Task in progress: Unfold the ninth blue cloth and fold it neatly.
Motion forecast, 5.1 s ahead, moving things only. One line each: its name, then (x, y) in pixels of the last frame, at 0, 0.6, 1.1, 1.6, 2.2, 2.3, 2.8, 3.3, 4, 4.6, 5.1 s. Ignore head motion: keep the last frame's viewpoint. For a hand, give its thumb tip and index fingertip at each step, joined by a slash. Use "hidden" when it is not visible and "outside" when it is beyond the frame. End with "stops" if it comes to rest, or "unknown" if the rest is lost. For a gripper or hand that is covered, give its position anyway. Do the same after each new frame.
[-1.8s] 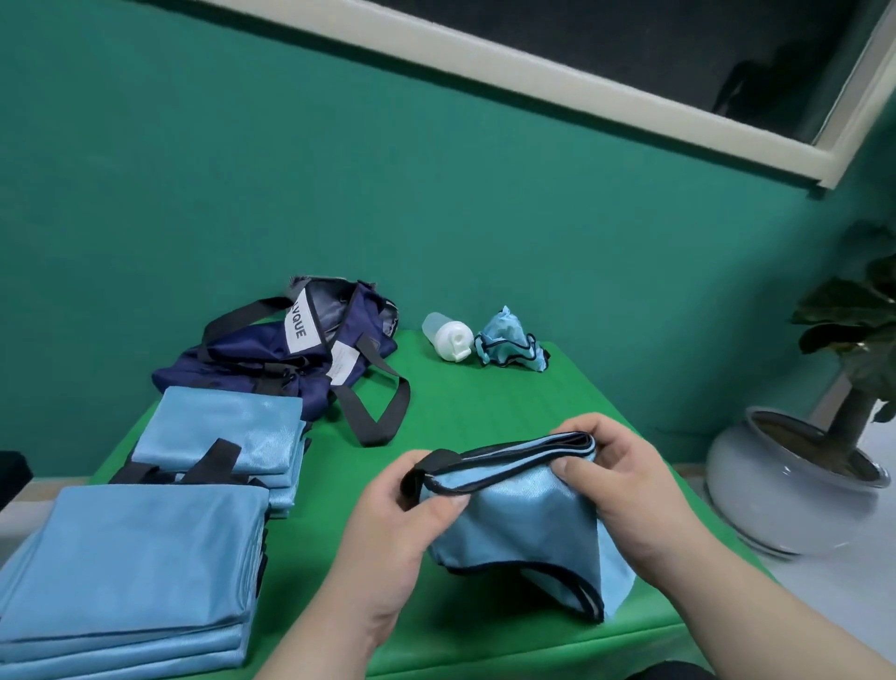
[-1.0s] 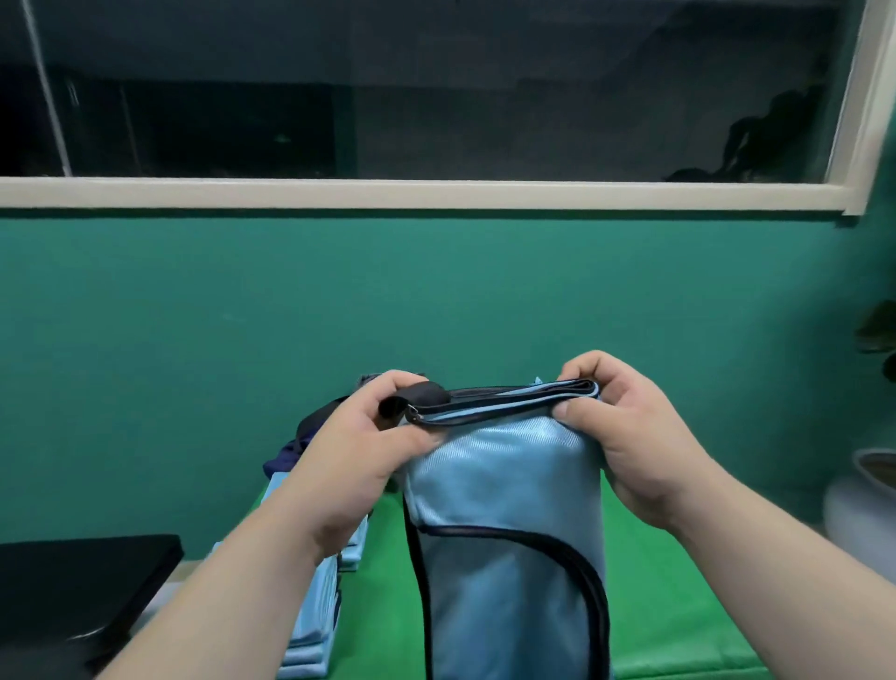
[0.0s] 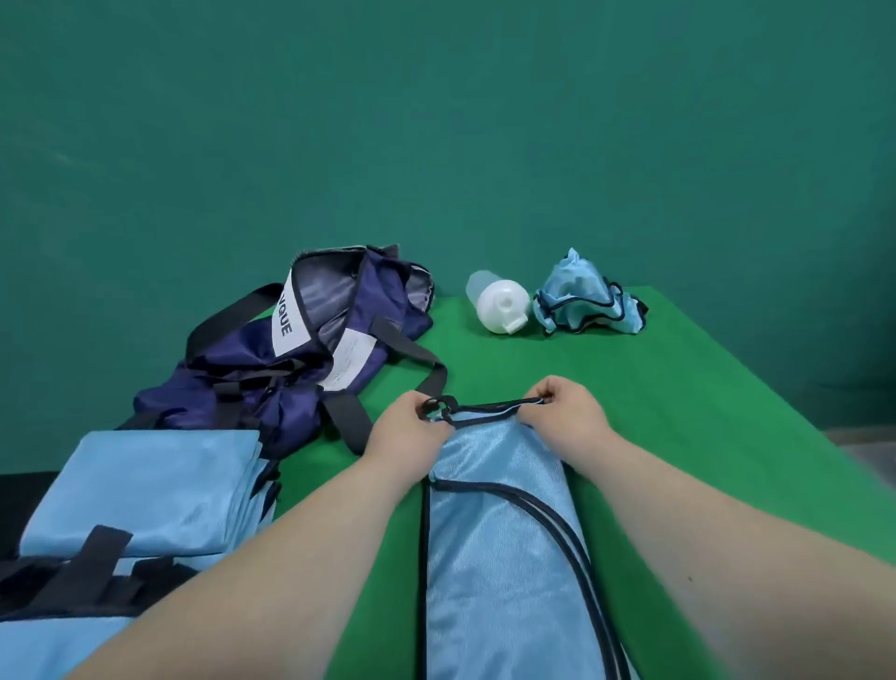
light blue cloth with black trim: (504, 554) (542, 652) outside outside outside outside outside outside outside outside outside
left hand: (450, 420)/(441, 413) (521, 649)/(507, 644) outside outside outside outside outside outside outside outside outside
right hand: (525, 413)/(528, 408) (584, 500)/(590, 480) outside outside outside outside outside outside outside outside outside

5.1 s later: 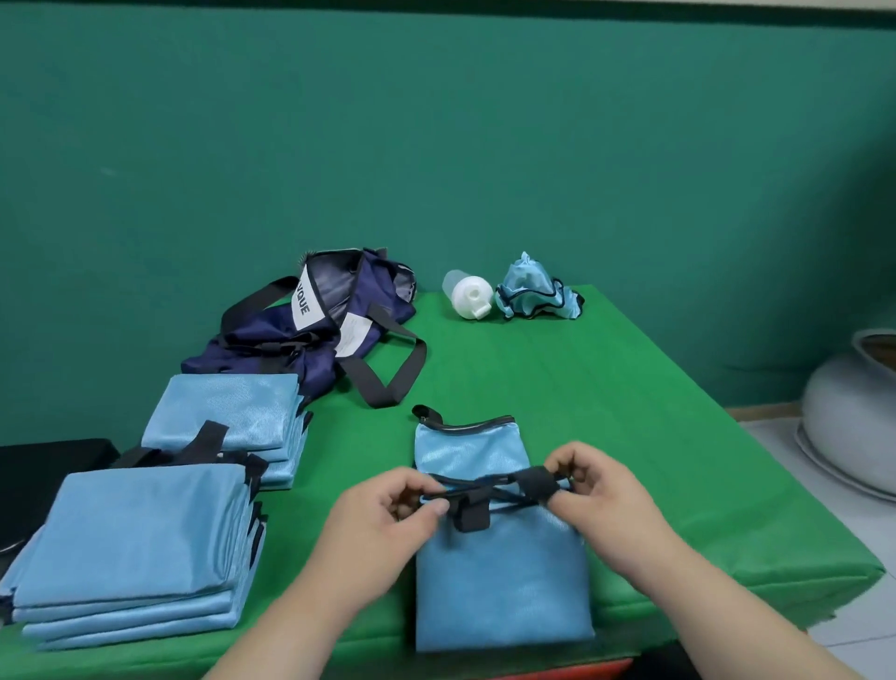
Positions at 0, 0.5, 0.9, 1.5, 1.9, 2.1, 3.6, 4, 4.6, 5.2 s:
light blue cloth with black trim: (498, 540) (482, 495) (477, 494) (477, 494) (477, 494) (477, 494) (468, 483) (479, 503) (490, 557) (483, 530)
left hand: (441, 509)/(447, 492) (421, 415)/(416, 406) (467, 488)/(465, 437) (463, 489)/(454, 422) (469, 495)/(458, 440) (468, 498)/(454, 436) (438, 532)/(442, 534) (445, 571)/(443, 566) (437, 566)/(447, 551) (442, 498)/(442, 459)
right hand: (545, 503)/(545, 485) (502, 423)/(517, 405) (481, 466)/(480, 434) (482, 470)/(483, 419) (477, 484)/(479, 437) (484, 477)/(486, 430) (527, 547)/(521, 532) (548, 556)/(543, 546) (547, 555)/(550, 555) (517, 490)/(514, 464)

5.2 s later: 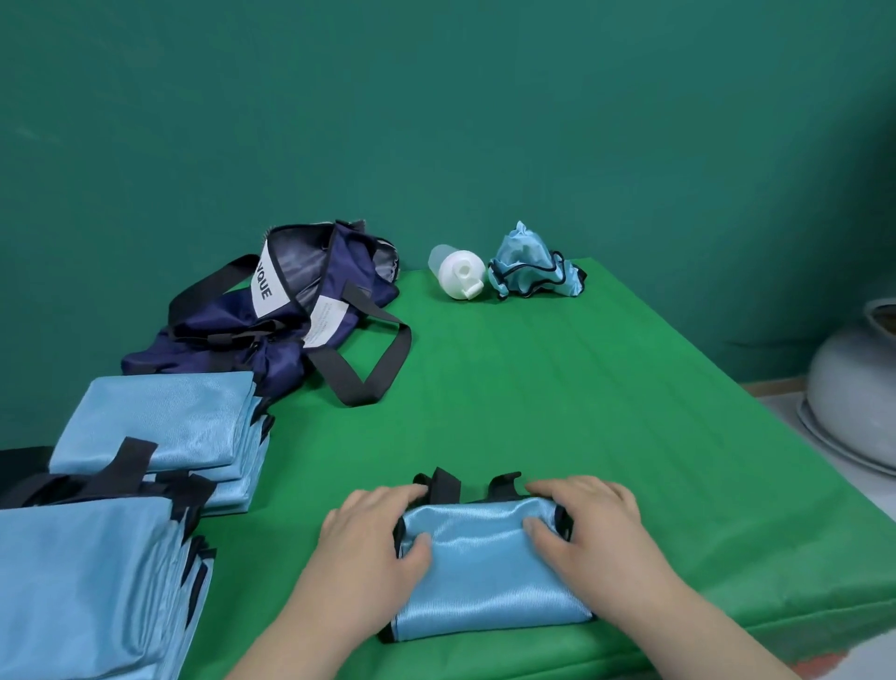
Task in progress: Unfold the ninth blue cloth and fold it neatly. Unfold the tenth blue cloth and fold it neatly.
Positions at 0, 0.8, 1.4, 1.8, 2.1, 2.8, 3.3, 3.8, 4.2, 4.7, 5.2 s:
light blue cloth with black trim: (483, 565) (287, 629) outside (107, 387) (154, 418) stops
left hand: (431, 521)/(431, 471) (184, 594)/(169, 564) outside (34, 356)/(44, 346) (97, 393)/(100, 391) (149, 416)/(163, 368) (51, 417)/(83, 358) (59, 503)/(74, 417) (11, 505)/(60, 422) (206, 502)/(204, 381) (450, 420)/(439, 359)
right hand: (523, 508)/(518, 473) (381, 556)/(383, 535) (65, 427)/(59, 417) (176, 336)/(169, 337) (215, 378)/(213, 378) (180, 407)/(192, 362) (61, 423)/(87, 363) (51, 539)/(136, 431) (88, 526)/(151, 429) (245, 456)/(292, 367) (498, 376)/(512, 323)

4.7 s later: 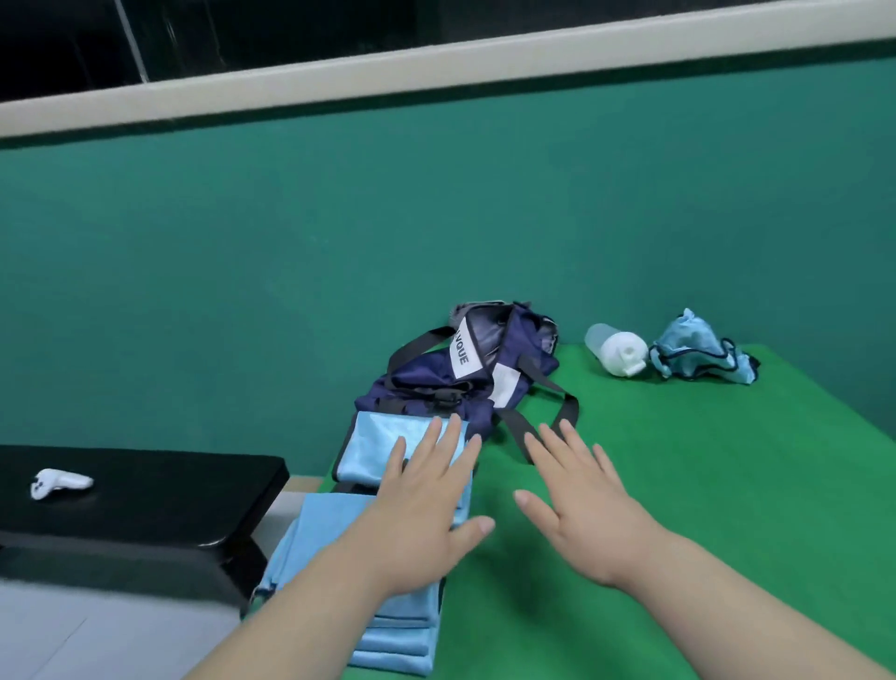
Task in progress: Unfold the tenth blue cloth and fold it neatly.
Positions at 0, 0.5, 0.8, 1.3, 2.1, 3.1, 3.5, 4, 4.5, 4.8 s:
light blue cloth with black trim: (699, 351) (699, 351) (699, 351) (693, 346) (734, 433) (727, 526) (712, 545) (728, 630) (697, 607) (706, 603)
left hand: (492, 519)/(479, 430) (642, 492)/(626, 434) (669, 443)/(647, 406) (659, 437)/(650, 415) (669, 502)/(657, 492) (675, 506)/(651, 479) (629, 519)/(650, 490) (648, 536)/(643, 526) (646, 504)/(646, 482) (631, 492)/(647, 497)
right hand: (523, 490)/(527, 426) (689, 458)/(699, 408) (704, 432)/(713, 390) (705, 385)/(711, 358) (721, 534)/(726, 520) (762, 473)/(756, 473) (718, 485)/(711, 469) (755, 533)/(755, 520) (737, 482)/(727, 485) (738, 467)/(729, 473)

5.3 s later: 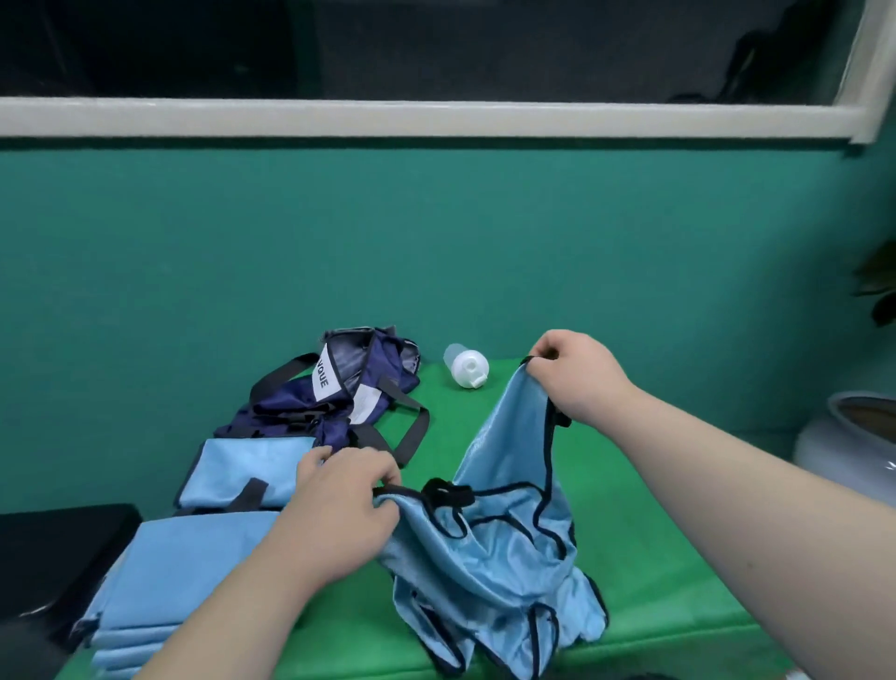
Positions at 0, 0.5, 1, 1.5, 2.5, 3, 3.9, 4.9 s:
light blue cloth with black trim: (497, 547) (498, 600) (455, 655) (469, 561) (504, 571) (568, 462) (508, 418) (454, 493)
left hand: (389, 493)/(392, 495) (332, 518)/(358, 491) (306, 517)/(333, 516) (365, 393)/(384, 380) (556, 507)/(558, 505) (570, 400)/(571, 392) (459, 321)/(471, 324) (440, 346)/(413, 353)
right hand: (538, 359)/(531, 364) (588, 358)/(567, 362) (591, 417)/(568, 429) (588, 410)/(567, 402) (570, 390)/(573, 398) (564, 276)/(566, 285) (538, 321)/(526, 312) (457, 407)/(477, 407)

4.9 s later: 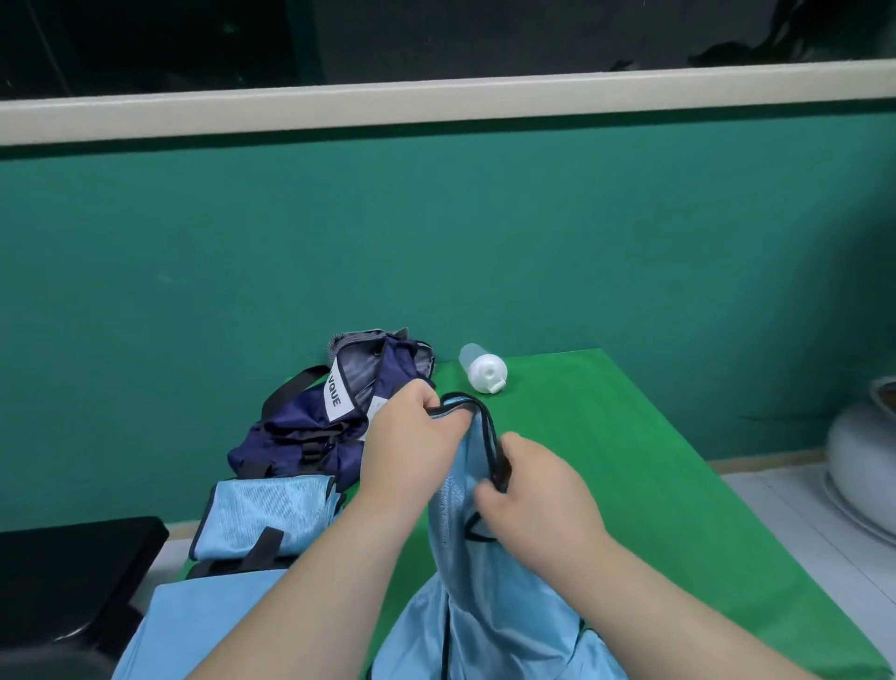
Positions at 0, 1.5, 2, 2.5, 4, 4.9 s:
light blue cloth with black trim: (483, 589) (513, 462) (518, 466) (522, 472) (533, 541) (531, 540)
left hand: (460, 405)/(431, 419) (458, 370)/(446, 366) (482, 378)/(440, 380) (453, 392)/(456, 386) (498, 477)/(472, 473) (478, 457)/(494, 434)
right hand: (482, 479)/(505, 481) (572, 302)/(588, 316) (605, 307)/(615, 316) (641, 310)/(651, 321) (644, 369)/(654, 382) (643, 373)/(652, 385)

